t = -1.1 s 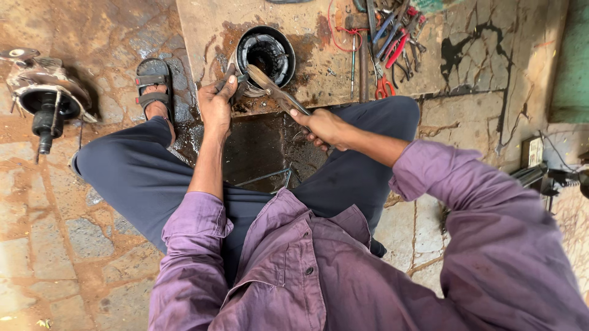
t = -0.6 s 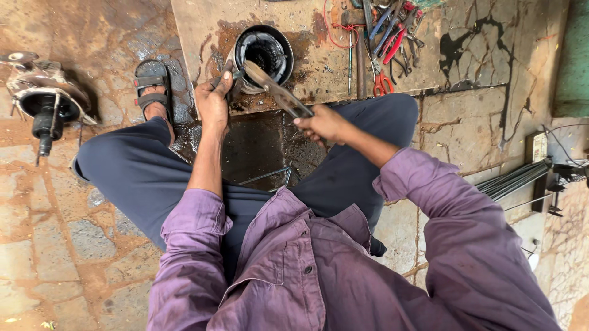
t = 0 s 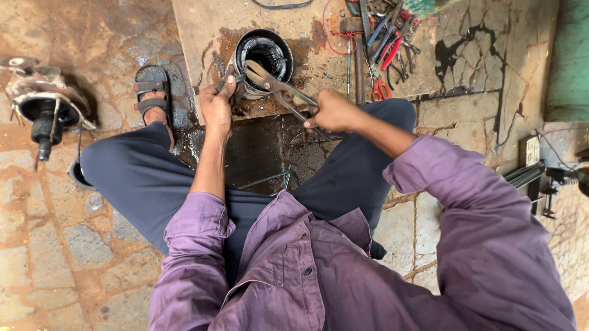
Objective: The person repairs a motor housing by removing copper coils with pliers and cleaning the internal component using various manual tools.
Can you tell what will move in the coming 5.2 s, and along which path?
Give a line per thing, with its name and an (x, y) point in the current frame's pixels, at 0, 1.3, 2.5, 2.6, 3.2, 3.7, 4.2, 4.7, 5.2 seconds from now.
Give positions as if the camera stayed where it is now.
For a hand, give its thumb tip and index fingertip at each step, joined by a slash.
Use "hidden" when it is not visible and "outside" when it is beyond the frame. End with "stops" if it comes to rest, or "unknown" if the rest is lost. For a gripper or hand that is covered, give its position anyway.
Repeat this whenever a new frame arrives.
large metal snips: (281, 91) (270, 94) (276, 96) (275, 95) (275, 94) (276, 97) (328, 103) (364, 39) (358, 35)
green-handled metal tool: (231, 81) (230, 80) (231, 79) (231, 79) (230, 79) (228, 80) (178, 84) (202, 91) (203, 107)
left hand: (233, 78)/(237, 76) (232, 79)/(236, 73) (232, 76)/(237, 75) (233, 76)/(237, 74) (235, 77)/(241, 77) (233, 73)/(235, 76) (203, 75)/(200, 72) (223, 75)/(208, 69) (226, 91)/(206, 84)
right hand: (306, 125)/(318, 118) (277, 115)/(294, 137) (296, 138)/(303, 132) (297, 138)/(303, 135) (301, 134)/(305, 131) (304, 143)/(305, 137) (321, 142)/(322, 137) (375, 58)/(372, 70) (365, 58)/(375, 56)

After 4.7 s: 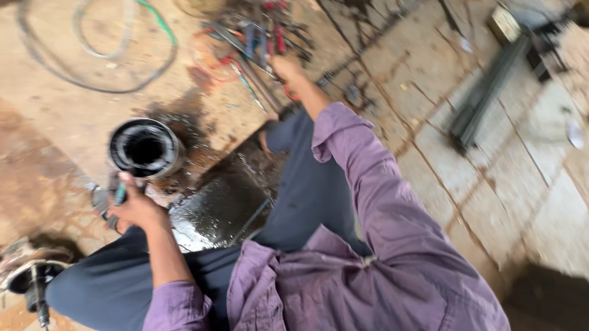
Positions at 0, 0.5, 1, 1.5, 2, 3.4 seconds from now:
large metal snips: (243, 49) (238, 48) (221, 52) (221, 52) (221, 52) hidden
green-handled metal tool: (118, 195) (126, 207) (127, 185) (111, 193) (105, 183) (318, 239)
small dark metal piece: hidden hidden (260, 52) (242, 116) (239, 125) (387, 205)
left hand: (123, 173)/(114, 173) (136, 183)/(119, 187) (126, 180)/(127, 183) (123, 184)/(103, 180) (140, 177)/(105, 185) (329, 239)/(321, 229)
right hand: (265, 57)/(271, 68) (258, 62)/(268, 53) (250, 59)/(255, 51) (235, 125)/(235, 112) (230, 132)/(232, 121) (377, 209)/(384, 206)

